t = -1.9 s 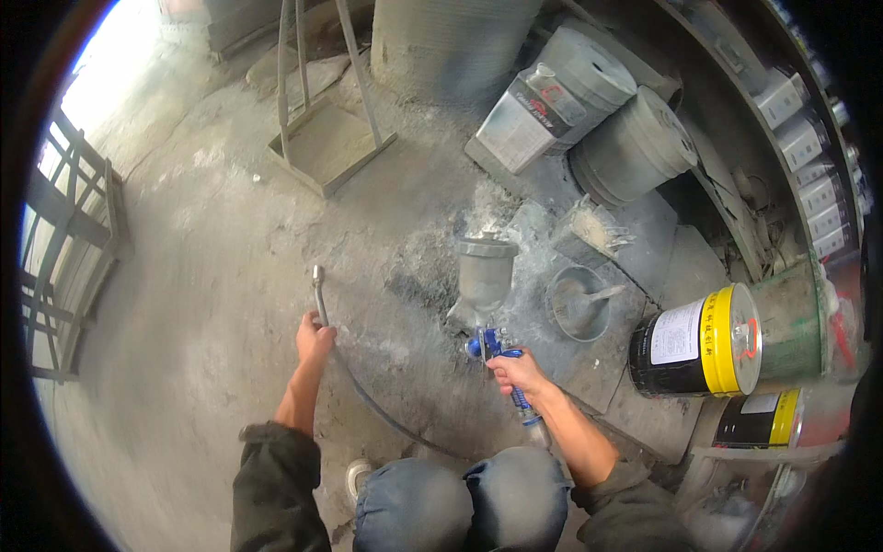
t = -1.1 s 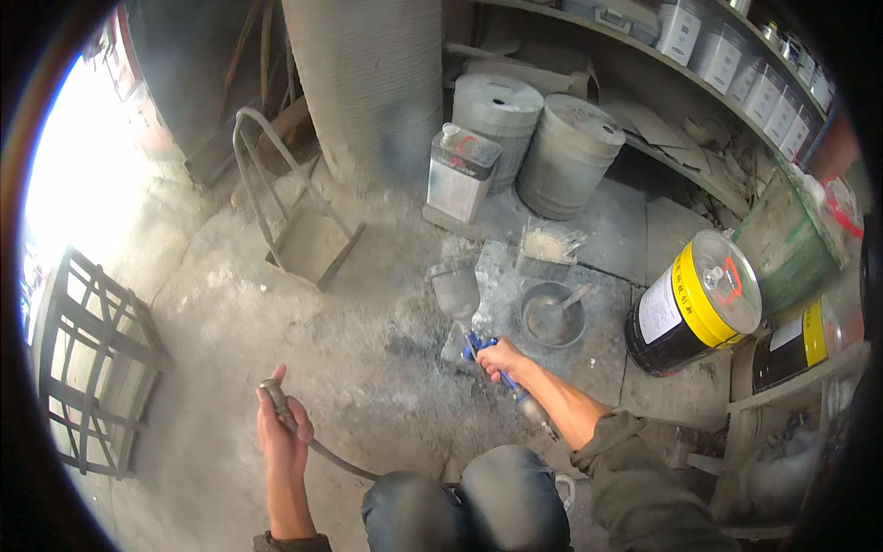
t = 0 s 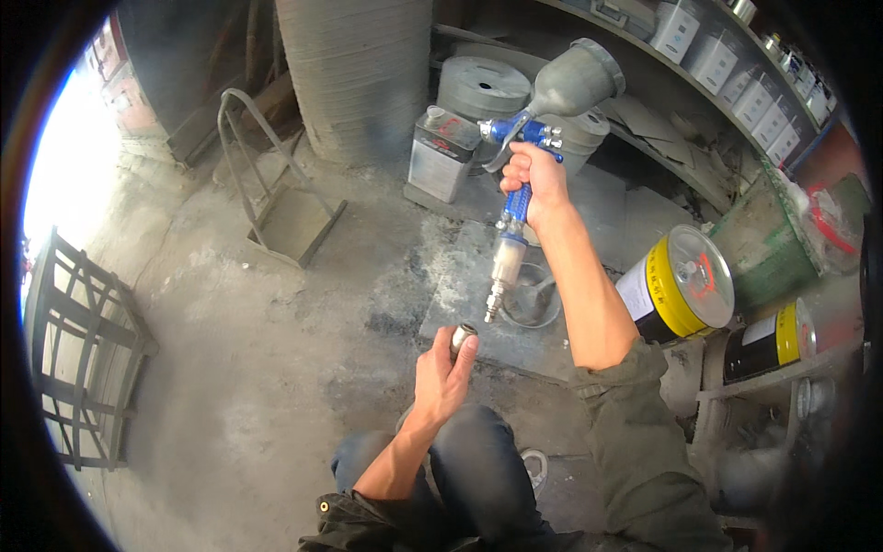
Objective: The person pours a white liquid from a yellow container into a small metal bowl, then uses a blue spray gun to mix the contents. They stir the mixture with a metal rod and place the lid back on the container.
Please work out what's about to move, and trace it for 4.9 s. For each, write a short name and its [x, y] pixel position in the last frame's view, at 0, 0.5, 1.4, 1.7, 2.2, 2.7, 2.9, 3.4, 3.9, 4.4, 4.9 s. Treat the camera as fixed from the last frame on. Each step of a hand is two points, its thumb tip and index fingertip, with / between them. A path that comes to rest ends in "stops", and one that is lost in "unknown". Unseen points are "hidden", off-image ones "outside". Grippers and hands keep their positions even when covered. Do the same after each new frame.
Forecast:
blue spray gun with grey cup: [524, 132] [535, 137] [594, 178] [656, 236] [662, 247] [683, 247] [688, 255] [687, 257] [686, 251] [680, 258] [661, 254]
grey air hose with metal coupler: [462, 338] [412, 395] [425, 378] [450, 373] [473, 377] [562, 367] [572, 371] [564, 381] [566, 375] hidden hidden
round grey spray cup lid: [600, 66] [611, 77] [680, 119] [743, 195] [738, 200] [752, 232] [756, 242] [750, 243] [749, 239] [753, 241] [742, 225]
left hand: [475, 337]/[462, 334] [497, 337]/[485, 329] [530, 344]/[512, 348] [562, 369]/[549, 358] [576, 379]/[565, 352] [684, 281]/[690, 266] [695, 290]/[690, 282] [690, 292]/[689, 286] [691, 288]/[689, 286] [681, 296]/[678, 275] [655, 286]/[647, 278]
right hand: [512, 142]/[530, 157] [527, 148]/[539, 158] [583, 199]/[593, 215] [639, 238]/[640, 237] [647, 251]/[646, 255] [652, 272]/[656, 265] [656, 283]/[659, 275] [654, 281]/[658, 275] [657, 277]/[659, 270] [652, 282]/[654, 276] [644, 277]/[640, 267]

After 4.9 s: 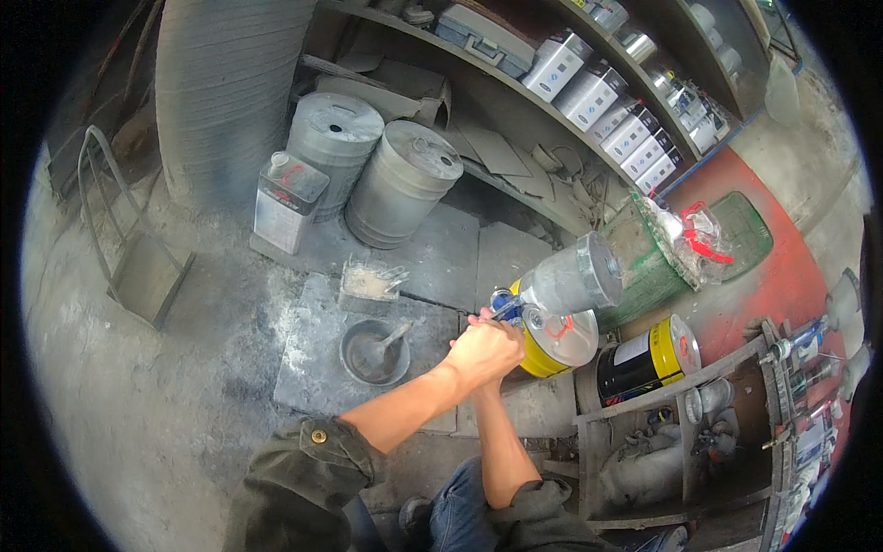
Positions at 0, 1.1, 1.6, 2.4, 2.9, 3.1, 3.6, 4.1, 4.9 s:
blue spray gun with grey cup: [510, 308] [493, 296] [447, 284] [370, 449] [350, 463] [348, 469] [357, 462] [372, 451] [454, 416]
grey air hose with metal coupler: hidden [257, 479] [278, 454] [225, 488] stops
round grey spray cup lid: [603, 269] [574, 287] [556, 283] [346, 383] [309, 412] [330, 443] [337, 435] [338, 422] [327, 395]
left hand: [505, 342]/[496, 336] [389, 436]/[385, 405] [326, 427]/[329, 418] [189, 426]/[170, 413] [290, 402]/[279, 381] [339, 447]/[337, 417] [351, 449]/[343, 410] [351, 450]/[330, 397] [300, 387]/[309, 387]
right hand: [494, 330]/[489, 319] [496, 302]/[496, 324] [432, 294]/[435, 316] [374, 466]/[379, 465] [362, 476]/[349, 456] [364, 484]/[345, 460] [370, 481]/[356, 454] [380, 473]/[376, 442] [450, 438]/[456, 411]

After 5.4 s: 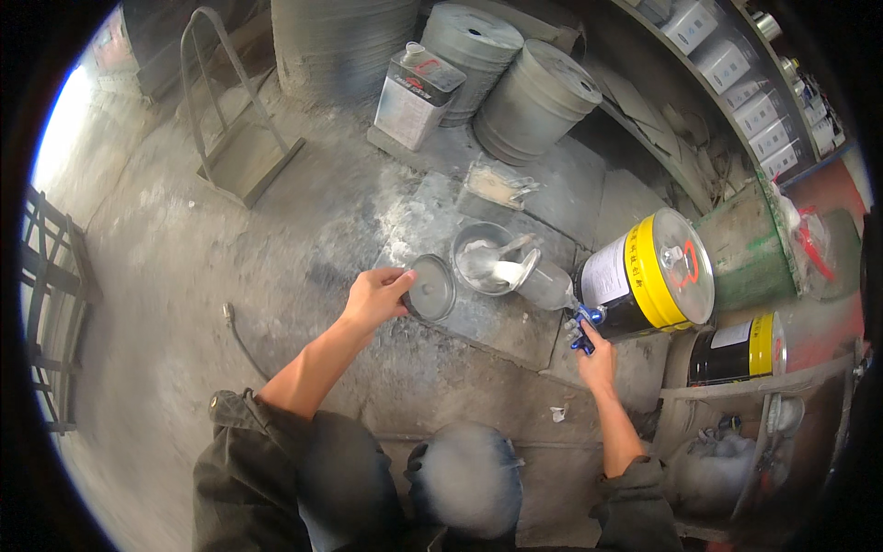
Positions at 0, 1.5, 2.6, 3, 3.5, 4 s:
blue spray gun with grey cup: [582, 317] [522, 388] [505, 338] [413, 282] [362, 273] [371, 269]
round grey spray cup lid: [429, 287] [414, 304] [307, 350] [320, 349] [339, 347] [339, 347]
paint brush: [508, 248] [508, 248] [508, 248] [508, 248] [494, 249] [518, 267]
left hand: [412, 272]/[409, 278] [387, 291]/[379, 291] [316, 340]/[302, 316] [392, 311]/[394, 296] [341, 306]/[339, 291] [359, 298]/[352, 285]
right hand: [579, 350]/[583, 322] [513, 393]/[520, 385] [494, 357]/[489, 355] [443, 331]/[440, 313] [505, 233]/[513, 231] [530, 257]/[527, 267]

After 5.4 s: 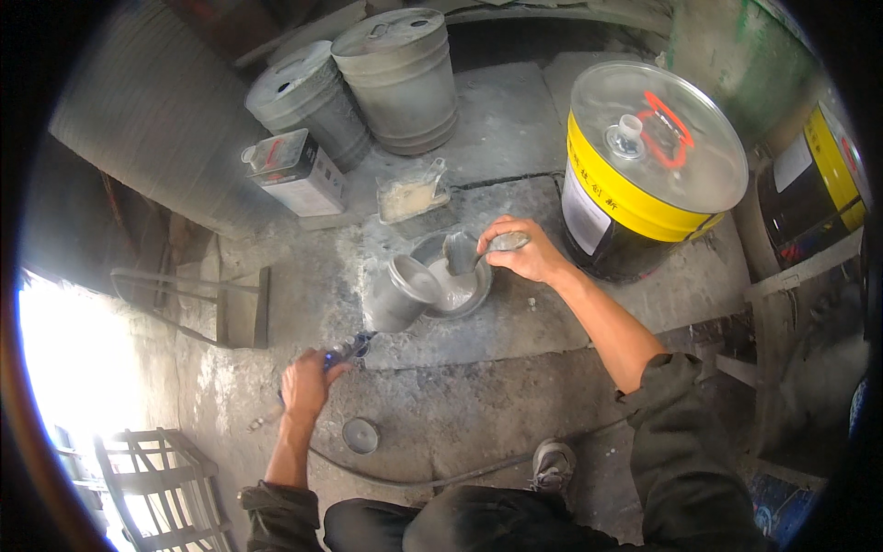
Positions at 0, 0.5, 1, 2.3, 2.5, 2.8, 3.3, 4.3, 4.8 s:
blue spray gun with grey cup: [353, 349] [358, 336] [374, 337] [361, 330] [358, 329] [347, 330] [370, 353] [387, 324] [376, 285]
paint brush: [476, 250] [447, 280] [453, 269] [466, 256] [463, 255] [484, 263] [458, 241] [432, 267] [462, 268]
left hand: [349, 367]/[327, 362] [342, 333]/[302, 340] [356, 334]/[327, 363] [339, 338]/[351, 379] [340, 343]/[355, 382] [337, 350]/[350, 382] [348, 356]/[355, 393] [375, 334]/[363, 371] [376, 312]/[372, 324]
right hand: [489, 261]/[483, 255] [460, 275]/[464, 266] [479, 240]/[477, 245] [489, 234]/[494, 248] [495, 237]/[498, 251] [483, 256]/[489, 251] [485, 230]/[486, 233] [463, 264]/[461, 261] [465, 263]/[473, 261]

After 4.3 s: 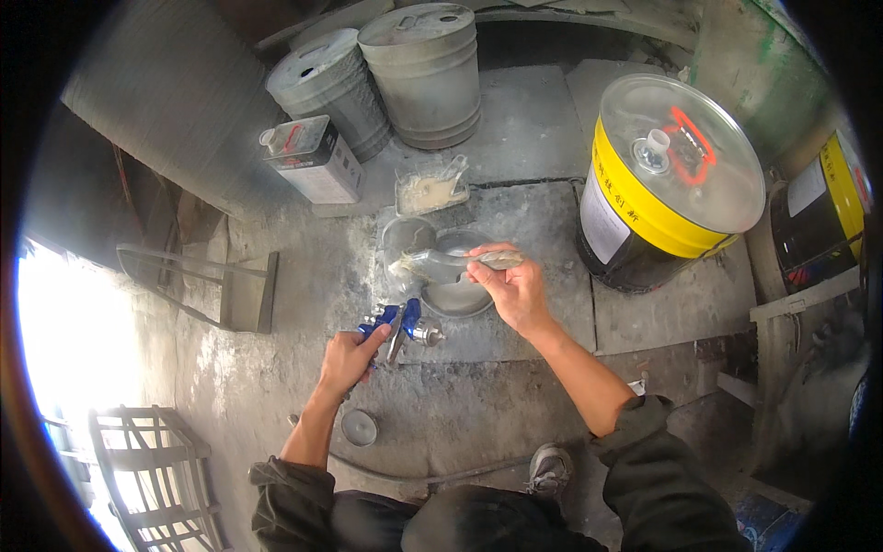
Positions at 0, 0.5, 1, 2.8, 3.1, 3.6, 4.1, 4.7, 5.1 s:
blue spray gun with grey cup: [397, 317] [388, 278] [402, 278] [427, 330] [423, 334] [379, 339] [379, 418] [426, 438] [442, 429]
paint brush: [448, 264] [476, 267] [468, 258] [441, 264] [442, 261] [497, 253] [489, 260] stops
black and yellow drum with red handle: [666, 184] [666, 184] [666, 184] [666, 184] [666, 184] [666, 184] [666, 184] [655, 188] [646, 264]
left hand: [385, 327]/[370, 363] [386, 305]/[381, 316] [406, 301]/[405, 308] [402, 327]/[406, 324] [400, 330]/[403, 325] [346, 364]/[348, 352] [374, 426]/[367, 409] [412, 462]/[411, 452] [424, 460]/[424, 449]
right hand: [480, 263]/[478, 260] [480, 263]/[488, 260] [483, 245]/[485, 251] [426, 222]/[451, 215] [432, 216]/[450, 209] [484, 247]/[491, 243] [666, 150]/[665, 126] [673, 115]/[680, 139] [636, 238]/[649, 277]

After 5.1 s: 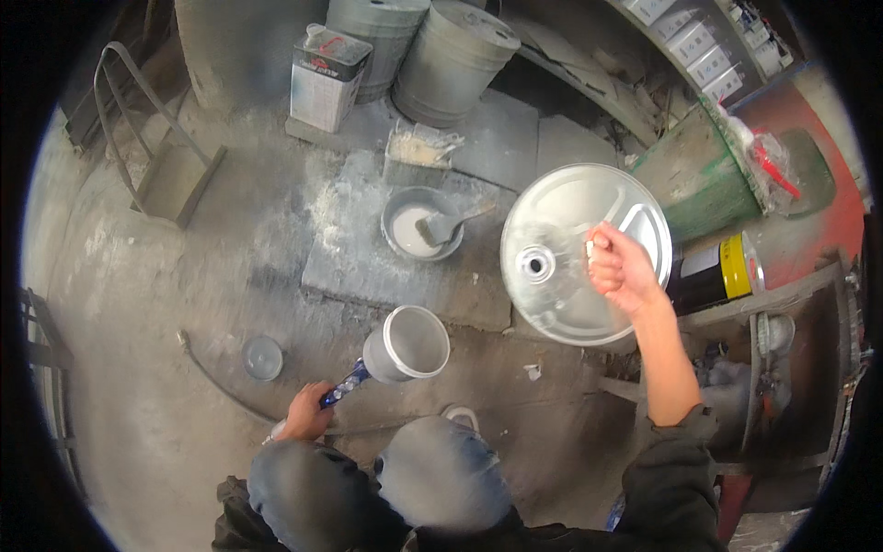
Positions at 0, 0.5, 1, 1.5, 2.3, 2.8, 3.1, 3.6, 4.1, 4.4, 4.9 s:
blue spray gun with grey cup: [356, 374] [339, 410] [334, 411] [348, 395] [343, 236] [333, 210] stops
black and yellow drum with red handle: [586, 254] [503, 302] [494, 304] [527, 289] [600, 222] stops
left hand: [331, 406]/[332, 393] [310, 442]/[318, 425] [308, 445]/[314, 429] [321, 427]/[327, 414] [330, 281]/[325, 286] [330, 248]/[323, 267] [330, 251]/[322, 270] stops
right hand: [602, 223]/[606, 247] [443, 341]/[444, 369] [421, 356]/[422, 378] [519, 304]/[517, 332] [628, 176]/[621, 192] [623, 172]/[618, 187] stops

